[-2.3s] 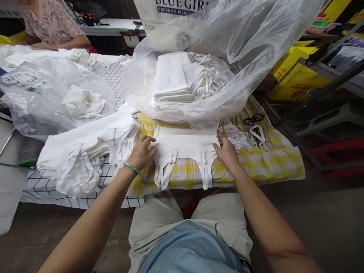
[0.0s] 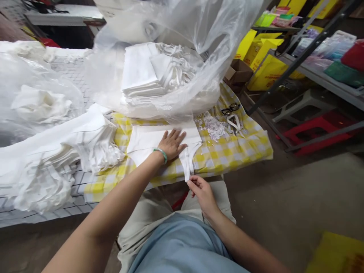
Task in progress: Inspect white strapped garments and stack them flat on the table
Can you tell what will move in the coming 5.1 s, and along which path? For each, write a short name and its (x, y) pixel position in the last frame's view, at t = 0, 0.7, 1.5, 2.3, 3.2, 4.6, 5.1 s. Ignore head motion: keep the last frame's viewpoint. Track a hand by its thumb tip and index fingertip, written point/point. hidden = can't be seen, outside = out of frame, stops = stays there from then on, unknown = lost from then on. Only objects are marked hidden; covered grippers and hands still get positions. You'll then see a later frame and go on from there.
white strapped garment: (161, 140) (146, 141) (146, 141) (146, 141) (146, 141) hidden hidden
white strapped garment: (48, 141) (53, 137) (52, 139) (52, 137) outside (167, 139) (166, 139)
left hand: (188, 145)/(187, 133) outside (1, 151)/outside outside/(3, 145) unknown
right hand: (190, 182)/(190, 182) (94, 117)/(102, 113) (91, 110)/(94, 112) (84, 110)/(88, 110) outside/(20, 60) (196, 129)/(196, 126) (196, 130)/(196, 124)

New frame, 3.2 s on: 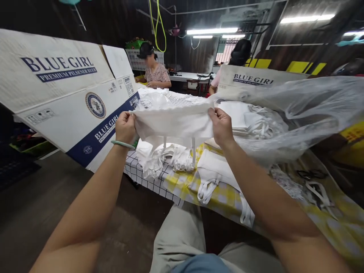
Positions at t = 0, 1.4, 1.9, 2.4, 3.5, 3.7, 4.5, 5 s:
white strapped garment: (173, 124) (230, 169) (230, 170) (225, 168) (233, 168) stops
white strapped garment: hidden (163, 140) (163, 140) (163, 140) (163, 139) (164, 137) (166, 126) (168, 112)
right hand: (210, 107)/(206, 111) (260, 174)/(260, 171) (261, 175)/(261, 170) (238, 173)/(236, 173) (185, 131)/(184, 131) (184, 128)/(183, 129) (163, 112)/(166, 117) (178, 78)/(175, 83)

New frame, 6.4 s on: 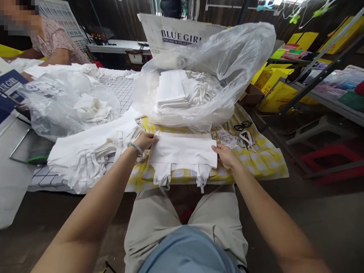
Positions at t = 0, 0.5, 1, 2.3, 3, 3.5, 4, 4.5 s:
white strapped garment: (184, 150) (183, 146) (184, 148) (175, 146) (175, 146) hidden hidden hidden
white strapped garment: (91, 138) (91, 138) (91, 138) (90, 133) (40, 121) (176, 157) (184, 146) (182, 146)
left hand: (161, 139)/(157, 139) (159, 134)/(158, 135) (174, 141)/(170, 132) (46, 131)/(43, 132) outside (141, 132)/(138, 134) (162, 136)/(160, 135) (159, 134)/(159, 134)
right hand: (210, 145)/(210, 145) (208, 138)/(208, 137) (195, 141)/(198, 142) (120, 120)/(125, 115) (115, 105)/(114, 88) (220, 150)/(214, 139) (211, 139)/(211, 132) (209, 136)/(208, 130)

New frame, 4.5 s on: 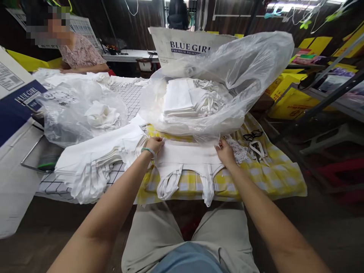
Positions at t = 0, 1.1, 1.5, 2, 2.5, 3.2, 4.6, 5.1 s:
white strapped garment: (188, 155) (186, 156) (184, 157) (146, 152) stops
white strapped garment: (98, 146) (98, 146) (98, 146) (105, 145) (106, 145) (104, 144) (54, 125) (144, 157)
left hand: (164, 143)/(164, 143) (166, 195)/(165, 198) (157, 201)/(159, 196) (66, 154)/(60, 159) (66, 151)/(64, 151) (68, 151)/(61, 148) outside (48, 148)/(57, 141)
right hand: (216, 147)/(216, 140) (169, 158)/(166, 150) (169, 158)/(167, 150) (133, 127)/(137, 126) (131, 127)/(134, 124) (129, 125)/(130, 125) (90, 83)/(99, 82) (240, 121)/(230, 113)

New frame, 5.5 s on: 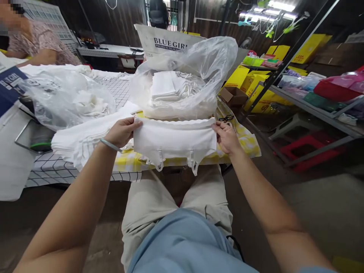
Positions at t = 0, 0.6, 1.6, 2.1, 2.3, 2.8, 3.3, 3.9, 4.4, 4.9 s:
white strapped garment: (91, 129) (91, 129) (91, 129) (98, 127) (97, 127) (94, 125) (67, 106) (135, 116) (179, 143) (173, 136)
right hand: (212, 125)/(211, 122) (197, 125)/(196, 126) (186, 131)/(185, 126) (123, 112)/(126, 112) (121, 112)/(124, 113) (119, 107)/(120, 110) (106, 81)/(110, 86) (190, 84)/(188, 87) (214, 127)/(214, 127) (197, 129)/(198, 126)

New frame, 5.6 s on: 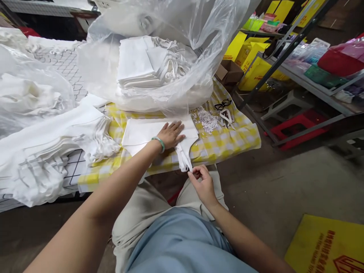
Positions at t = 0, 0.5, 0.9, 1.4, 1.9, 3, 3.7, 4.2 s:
white strapped garment: (48, 135) (48, 135) (50, 134) (54, 134) (48, 135) (20, 126) outside (164, 133)
left hand: (183, 135)/(183, 125) (151, 123)/(158, 121) outside outside outside unknown
right hand: (189, 172)/(190, 174) (189, 172)/(192, 164) (99, 123)/(97, 123) (80, 106)/(80, 107) (81, 106)/(80, 106) (40, 88)/(53, 88) unknown

